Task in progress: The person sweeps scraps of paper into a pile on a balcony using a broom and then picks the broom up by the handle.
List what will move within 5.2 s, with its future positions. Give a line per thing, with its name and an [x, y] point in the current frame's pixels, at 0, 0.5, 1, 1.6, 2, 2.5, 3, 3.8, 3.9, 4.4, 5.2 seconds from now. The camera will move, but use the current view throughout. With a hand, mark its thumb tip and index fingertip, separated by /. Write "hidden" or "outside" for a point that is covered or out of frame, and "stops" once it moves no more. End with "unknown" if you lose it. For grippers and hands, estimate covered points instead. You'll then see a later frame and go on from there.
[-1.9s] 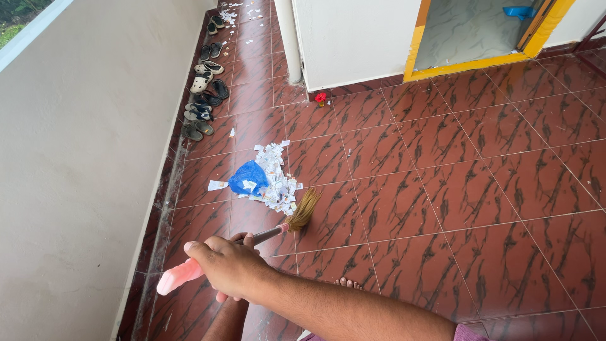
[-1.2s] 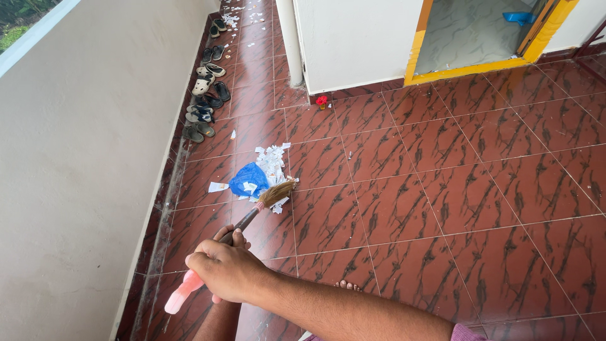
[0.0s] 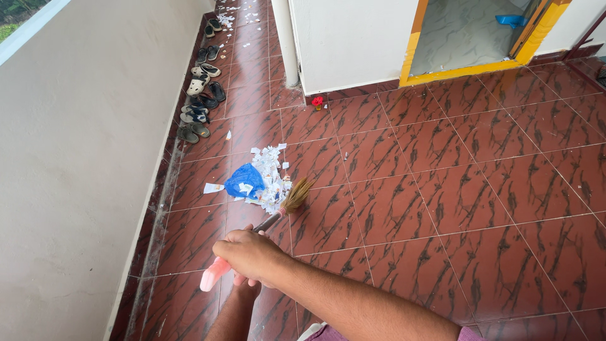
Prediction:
grass broom with pink handle: [271, 221] [256, 215] [249, 205] [258, 205] [260, 202] [258, 204] [264, 191] [268, 192] [269, 192] [273, 195] [284, 190]
left hand: [262, 234]/[262, 228] [247, 231]/[251, 226] [243, 224]/[251, 220] [246, 223]/[261, 222] [248, 223]/[264, 222] [255, 210]/[277, 217] [261, 208]/[283, 213] [262, 209]/[282, 215] [263, 209]/[282, 215] [268, 211]/[285, 218] [278, 209]/[297, 215]
right hand: [225, 250]/[227, 260] [225, 254]/[232, 245] [223, 255]/[233, 237] [234, 246]/[242, 234] [237, 244]/[246, 232] [251, 238]/[255, 231] [253, 236]/[255, 233] [256, 234]/[258, 233] [256, 235]/[259, 232] [262, 237]/[268, 231] [272, 232]/[275, 228]

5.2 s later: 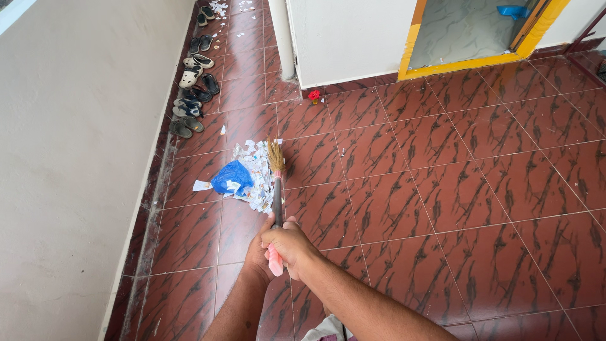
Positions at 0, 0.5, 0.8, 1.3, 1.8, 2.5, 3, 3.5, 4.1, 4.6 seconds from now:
grass broom with pink handle: [277, 193] [286, 180] [289, 184] [277, 168] [252, 149] [207, 160] [192, 186] [209, 178] [222, 152] [237, 198]
blue plastic bag: [232, 179] [232, 179] [232, 179] [232, 179] [232, 179] [232, 179] [232, 179] [232, 179] [248, 155] [253, 151]
pile of white paper scraps: [259, 177] [262, 167] [259, 168] [256, 164] [243, 156] [243, 156] [243, 156] [243, 156] [250, 155] [250, 159]
left hand: [271, 213]/[292, 219] [282, 210]/[298, 215] [287, 209]/[302, 213] [281, 190]/[297, 196] [258, 173]/[276, 175] [216, 176]/[231, 179] [202, 194]/[218, 198] [215, 186]/[231, 191] [246, 185]/[239, 177] [266, 197]/[251, 195]
right hand: [265, 239]/[268, 234] [274, 236]/[282, 224] [279, 230]/[281, 225] [277, 215]/[280, 213] [257, 195]/[260, 190] [217, 197]/[222, 199] [201, 206]/[205, 206] [215, 200]/[220, 203] [244, 180]/[247, 185] [247, 182]/[251, 191]

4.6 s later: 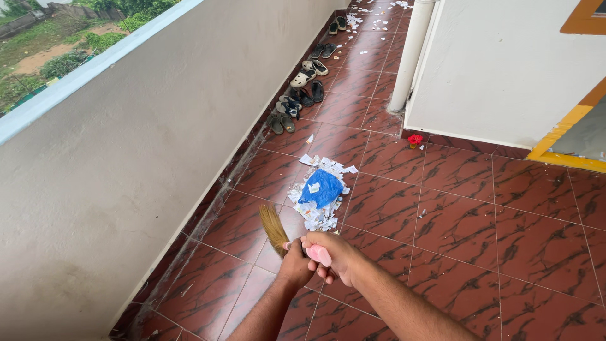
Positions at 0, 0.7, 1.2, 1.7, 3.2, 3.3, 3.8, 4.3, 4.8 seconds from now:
grass broom with pink handle: [292, 247] [299, 248] [306, 244] [323, 227] [354, 219] [355, 226] [368, 239] [372, 218] [374, 240]
pile of white paper scraps: [321, 203] [329, 201] [329, 203] [336, 199] [343, 202] [344, 204] stops
left hand: [321, 255]/[307, 241] [330, 246]/[330, 238] [334, 245]/[313, 230] [350, 237]/[331, 210] [400, 236]/[374, 205] [404, 236]/[381, 209] [402, 246]/[395, 222] [413, 229]/[393, 203] [412, 242]/[400, 227]
right hand: [307, 243]/[307, 253] [302, 251]/[313, 241] [318, 256]/[321, 237] [343, 238]/[344, 225] [407, 239]/[404, 222] [411, 238]/[407, 221] [407, 243]/[405, 228] [418, 233]/[417, 217] [420, 238]/[417, 226]

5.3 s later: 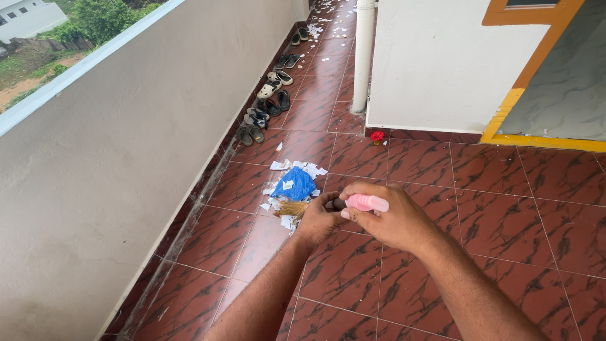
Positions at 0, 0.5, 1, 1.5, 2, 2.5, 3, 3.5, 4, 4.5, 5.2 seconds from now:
grass broom with pink handle: [317, 206] [315, 211] [316, 220] [316, 199] [317, 227] [320, 207] [320, 204] [326, 221] [331, 194] [332, 210] [338, 191]
left hand: [351, 216]/[341, 196] [356, 214]/[343, 197] [355, 221]/[349, 207] [358, 209]/[346, 191] [360, 228]/[346, 214] [349, 216]/[340, 197] [364, 210]/[350, 193] [366, 216]/[354, 203] [364, 204]/[355, 184] [374, 208]/[363, 196] [365, 202]/[360, 182]
right hand: [344, 212]/[343, 196] [347, 208]/[347, 192] [346, 216]/[346, 205] [353, 208]/[351, 191] [351, 217]/[350, 207] [345, 219]/[343, 202] [359, 208]/[355, 190] [355, 212]/[354, 200] [358, 208]/[353, 186] [363, 205]/[362, 191] [360, 206]/[357, 189]

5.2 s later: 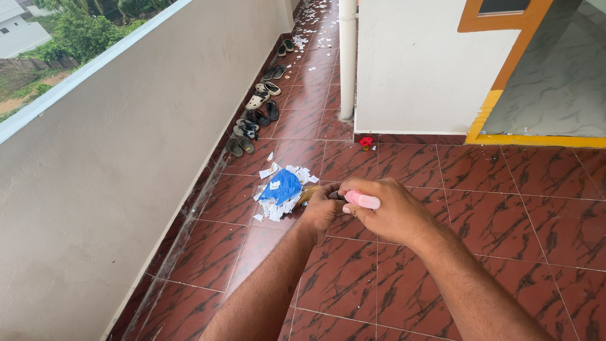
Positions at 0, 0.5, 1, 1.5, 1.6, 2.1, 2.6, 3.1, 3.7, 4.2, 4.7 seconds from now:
grass broom with pink handle: [325, 195] [323, 198] [319, 229] [313, 245] [307, 245] [276, 233] [271, 213] [276, 236] [254, 214] [211, 218] [193, 256]
blue plastic bag: [280, 187] [280, 187] [280, 187] [280, 187] [280, 187] [269, 188] [266, 181] stops
pile of white paper scraps: [285, 200] [285, 201] [283, 199] [277, 201] [277, 201] [265, 199] [250, 198] [250, 192] [236, 193] [224, 195] [227, 196]
left hand: [352, 204]/[346, 185] [347, 206]/[346, 192] [310, 226]/[320, 230] [297, 245]/[305, 249] [293, 247]/[303, 250] [279, 259]/[282, 264] [270, 252]/[275, 258] [269, 258]/[275, 262] [250, 251]/[260, 254] [230, 241]/[239, 249] [222, 266]/[235, 269]
right hand: [345, 207]/[341, 191] [334, 208]/[337, 194] [317, 245]/[308, 226] [292, 248]/[290, 254] [289, 255]/[286, 258] [278, 265]/[279, 263] [261, 265]/[264, 255] [260, 267]/[263, 265] [242, 261]/[246, 256] [217, 272]/[220, 262] [210, 288]/[213, 284]

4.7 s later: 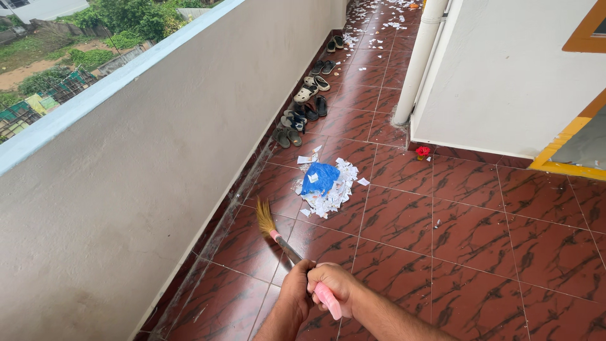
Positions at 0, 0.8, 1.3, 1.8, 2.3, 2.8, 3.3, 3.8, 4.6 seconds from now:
grass broom with pink handle: [285, 247] [328, 210] [353, 187] [371, 180] [360, 211] [369, 210] [385, 196] [397, 174] [394, 195]
blue plastic bag: [319, 178] [319, 178] [348, 155] [409, 121] stops
pile of white paper scraps: [330, 191] [344, 174] [364, 163] [376, 158] [376, 158] [376, 158] [378, 160] [390, 151] [389, 151]
left hand: [312, 262]/[322, 267] [343, 226]/[349, 238] [361, 206]/[367, 218] [368, 211]/[344, 191] [381, 222]/[362, 214] [394, 224]/[367, 212] [405, 210]/[382, 198] [416, 193]/[395, 179] [427, 204]/[408, 195]
right hand: [310, 284]/[310, 280] [341, 240]/[341, 239] [366, 218]/[367, 216] [398, 199]/[396, 200] [396, 179]/[375, 203] [411, 210]/[406, 199] [422, 194]/[420, 190] [442, 182]/[437, 173] [451, 189]/[443, 183]

